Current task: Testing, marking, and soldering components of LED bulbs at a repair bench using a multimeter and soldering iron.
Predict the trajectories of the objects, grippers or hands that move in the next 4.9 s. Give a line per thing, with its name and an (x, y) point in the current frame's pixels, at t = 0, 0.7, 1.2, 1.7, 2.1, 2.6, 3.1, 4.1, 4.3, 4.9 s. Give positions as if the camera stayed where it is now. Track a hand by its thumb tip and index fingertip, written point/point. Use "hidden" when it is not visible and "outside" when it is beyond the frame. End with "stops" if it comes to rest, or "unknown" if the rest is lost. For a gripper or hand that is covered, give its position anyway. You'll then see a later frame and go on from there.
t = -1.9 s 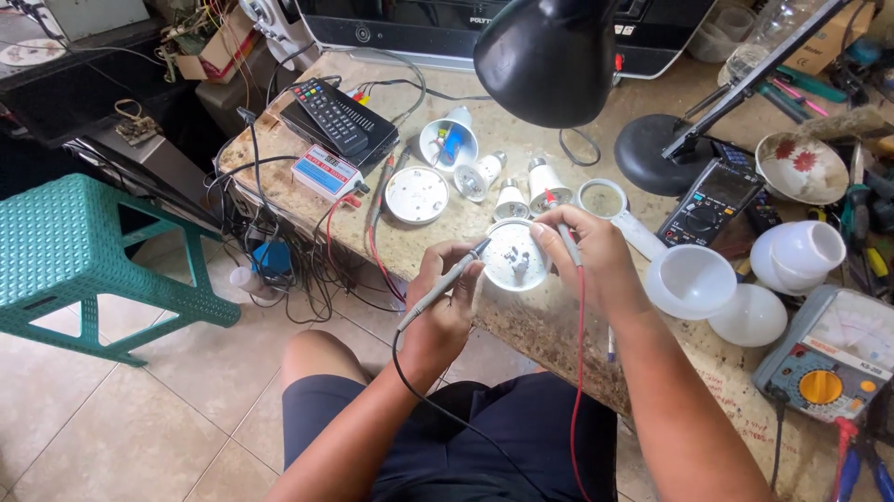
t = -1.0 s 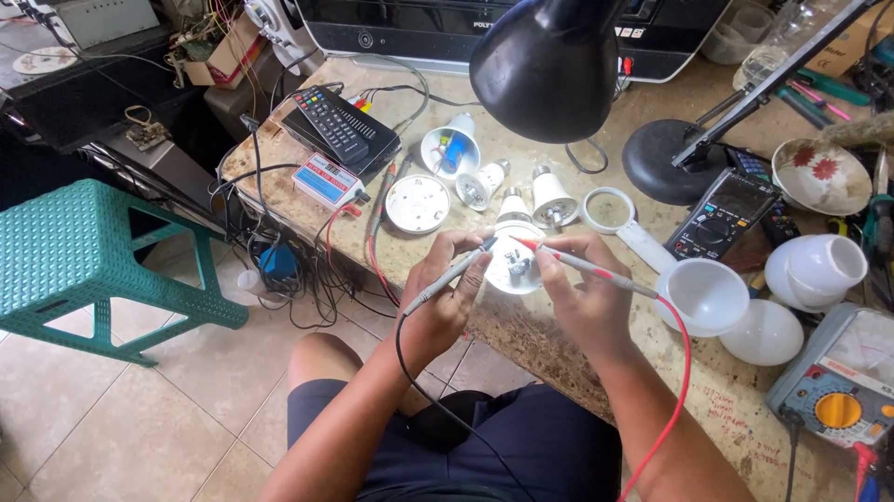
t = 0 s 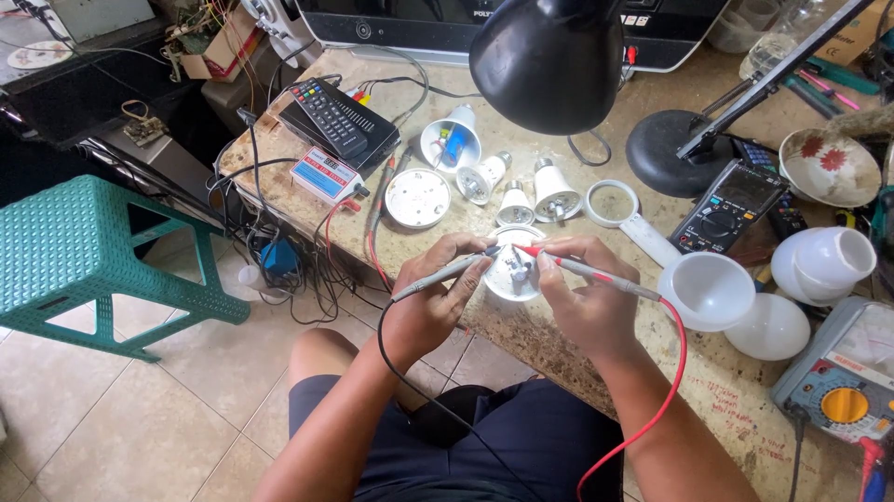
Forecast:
grey and red multimeter probe: (590, 273) (587, 272) (581, 276) (580, 276) (575, 282) (574, 281) (574, 291) (566, 287) (566, 287) (581, 303)
right hand: (546, 258)/(545, 250) (541, 258)/(542, 252) (531, 259)/(536, 255) (531, 262)/(536, 257) (546, 273)/(544, 266) (543, 272)/(544, 264) (536, 263)/(541, 255) (533, 268)/(539, 255) (531, 266)/(535, 254) (531, 280)/(535, 272)

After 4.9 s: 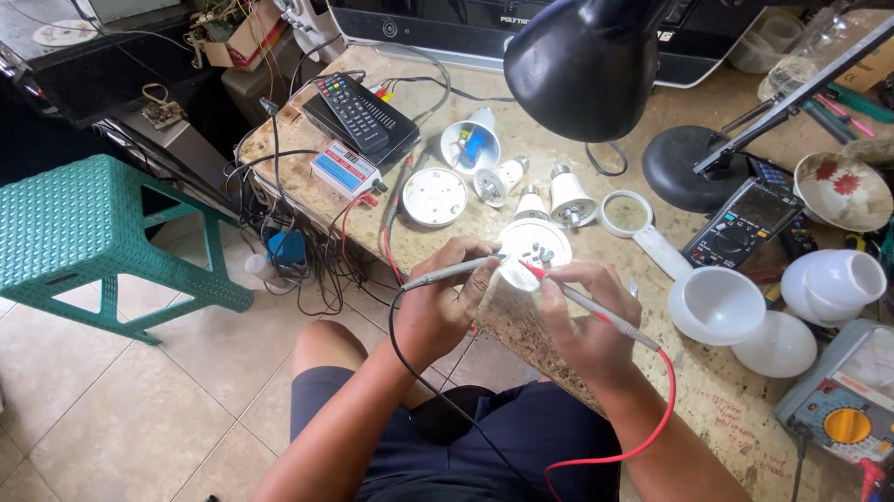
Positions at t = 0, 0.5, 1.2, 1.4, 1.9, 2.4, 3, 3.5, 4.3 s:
grey and red multimeter probe: (595, 308) (592, 304) (588, 305) (589, 303) (589, 302) (585, 303) (586, 303) (588, 300) (612, 273)
right hand: (547, 283)/(551, 275) (545, 284)/(544, 277) (542, 285)/(541, 279) (542, 285)/(543, 278) (539, 284)/(540, 278) (534, 285)/(534, 279) (532, 286)/(535, 281) (534, 284)/(535, 278) (570, 257)/(570, 243)

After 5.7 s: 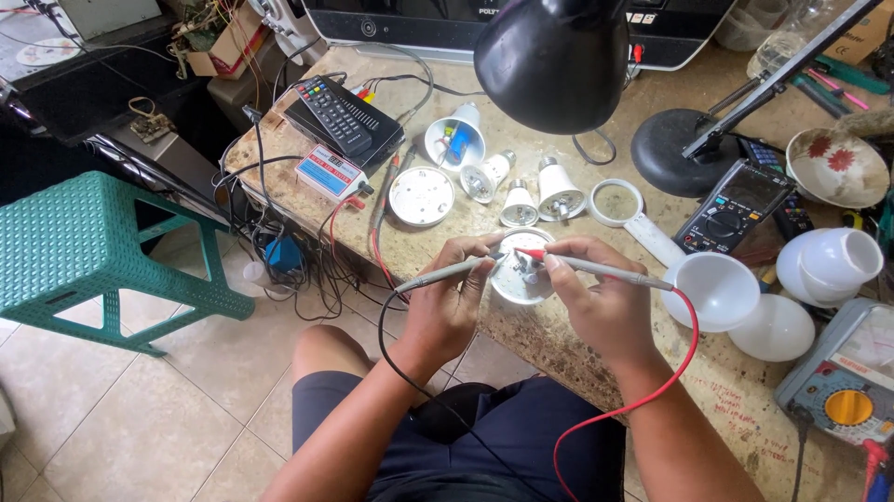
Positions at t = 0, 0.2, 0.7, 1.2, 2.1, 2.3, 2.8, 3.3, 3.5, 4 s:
open white LED bulb with exposed board: (522, 268) (522, 268) (521, 267) (522, 267) (540, 239) (520, 238) (530, 248) stops
grey multimeter probe with black lead: (447, 272) (444, 271) (447, 271) (445, 279) (524, 317) (578, 316) (740, 313) stops
grey and red multimeter probe: (598, 269) (598, 268) (595, 271) (594, 275) (586, 345) (659, 337) (850, 315) hidden hidden hidden
left hand: (488, 259)/(486, 260) (486, 258)/(485, 258) (491, 257)/(488, 254) (494, 259)/(491, 256) (521, 300)/(497, 245) (518, 294)/(468, 239) (518, 296)/(543, 281) (487, 322)/(494, 283) (341, 212)/(322, 189) (243, 131)/(246, 132)
right hand: (550, 260)/(544, 251) (552, 259)/(543, 252) (550, 261)/(543, 251) (548, 262)/(541, 252) (558, 333)/(571, 309) (732, 312)/(747, 290) (741, 336)/(753, 294) (544, 352)/(545, 331) (560, 349)/(567, 333) (574, 338)/(579, 327)

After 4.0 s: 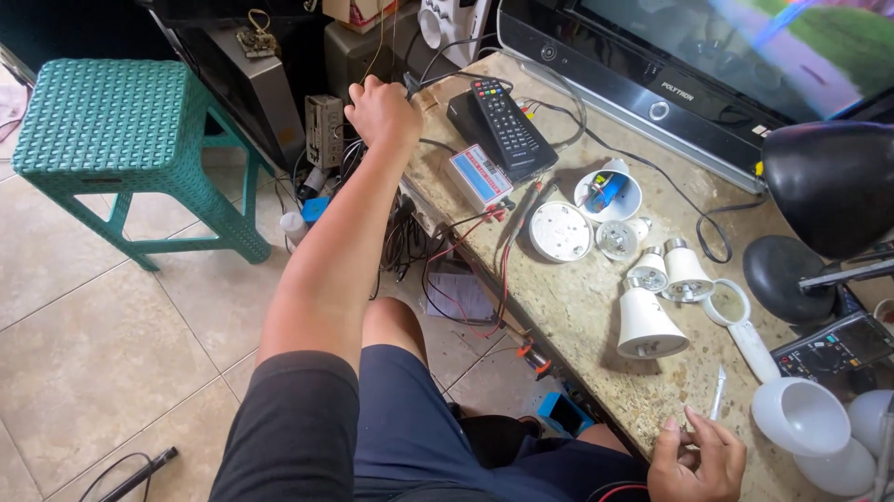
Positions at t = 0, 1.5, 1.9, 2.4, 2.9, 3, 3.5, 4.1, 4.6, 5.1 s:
LED tester probe with orange-red tip: (518, 213) (518, 213) (518, 213) (518, 213) (519, 217) (520, 216) (519, 299) (536, 315) (529, 325) (565, 309)
LED tester probe with black tip: (536, 201) (536, 201) (536, 201) (536, 201) (534, 197) (535, 200) (525, 338) (519, 299) (680, 405) (706, 312)
black power plug with cord: (409, 85) (413, 233) (411, 230) (411, 231) hidden hidden hidden hidden hidden hidden
left hand: (406, 101)/(405, 102) (412, 229)/(404, 229) (411, 230)/(409, 231) (414, 232)/(399, 221) (512, 254)/(502, 250) (505, 251)/(499, 250) (507, 346)/(502, 351) (537, 379)/(521, 354) (535, 398)/(563, 372) (594, 377)/(608, 346)
right hand: (676, 419)/(687, 411) (669, 416)/(677, 407) (667, 419)/(674, 408) (668, 419)/(678, 407) (672, 425)/(680, 412) (675, 426)/(683, 414) (545, 382)/(562, 351) (540, 358)/(532, 329) (694, 457)/(697, 445) (708, 346)/(708, 336)

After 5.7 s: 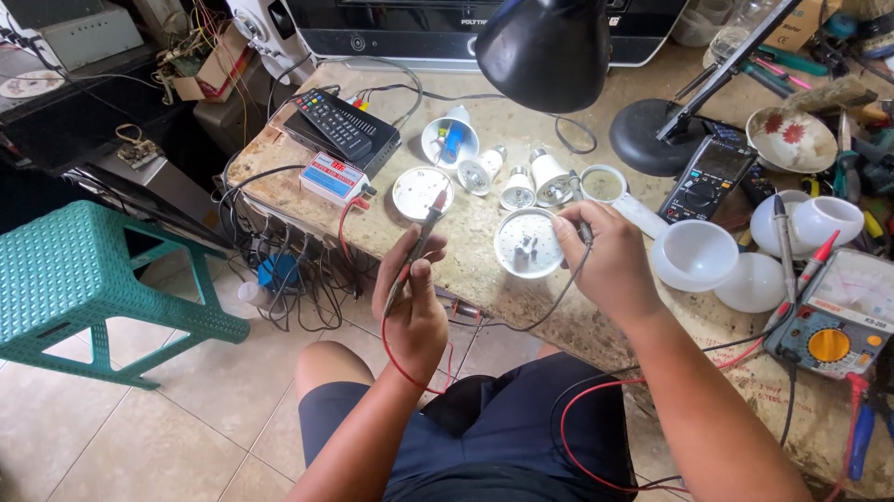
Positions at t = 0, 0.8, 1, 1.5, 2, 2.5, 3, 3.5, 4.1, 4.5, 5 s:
open white LED bulb with exposed board: (529, 243) (540, 223) (545, 225) (574, 217) (565, 223) (553, 229) (544, 225) (536, 230) (537, 239) stops
LED tester probe with orange-red tip: (423, 234) (487, 241) (496, 244) (515, 224) (515, 216) (498, 224) (480, 220) (473, 226) stops
LED tester probe with black tip: (584, 227) (598, 215) (617, 179) (640, 189) (613, 198) (618, 211) (632, 204) (622, 209) stops
left hand: (418, 261)/(414, 232) (507, 226)/(507, 211) (516, 228)/(519, 220) (541, 211)/(545, 202) (541, 203)/(548, 194) (520, 210)/(531, 199) (502, 206)/(514, 200) (492, 212)/(505, 211) stops
right hand: (558, 216)/(558, 222) (573, 216)/(574, 214) (602, 198)/(593, 192) (623, 191)/(634, 165) (608, 189)/(606, 165) (600, 192)/(615, 174) (608, 181)/(592, 191) (596, 188)/(581, 204) (597, 190)/(582, 206) (589, 190)/(577, 207) (588, 189)/(576, 206)

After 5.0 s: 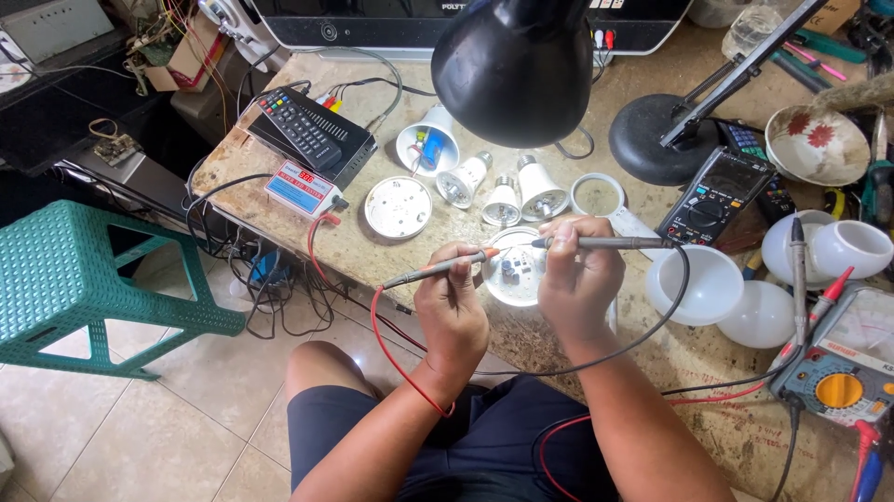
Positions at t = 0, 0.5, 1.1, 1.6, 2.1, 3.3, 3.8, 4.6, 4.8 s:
left hand: (459, 256)/(480, 253) (461, 256)/(479, 253) (462, 256)/(481, 253) (460, 258)/(480, 255) (453, 257)/(477, 252) (449, 261)/(470, 255) (452, 259)/(472, 255) (450, 261)/(469, 257) (442, 265)/(465, 259)

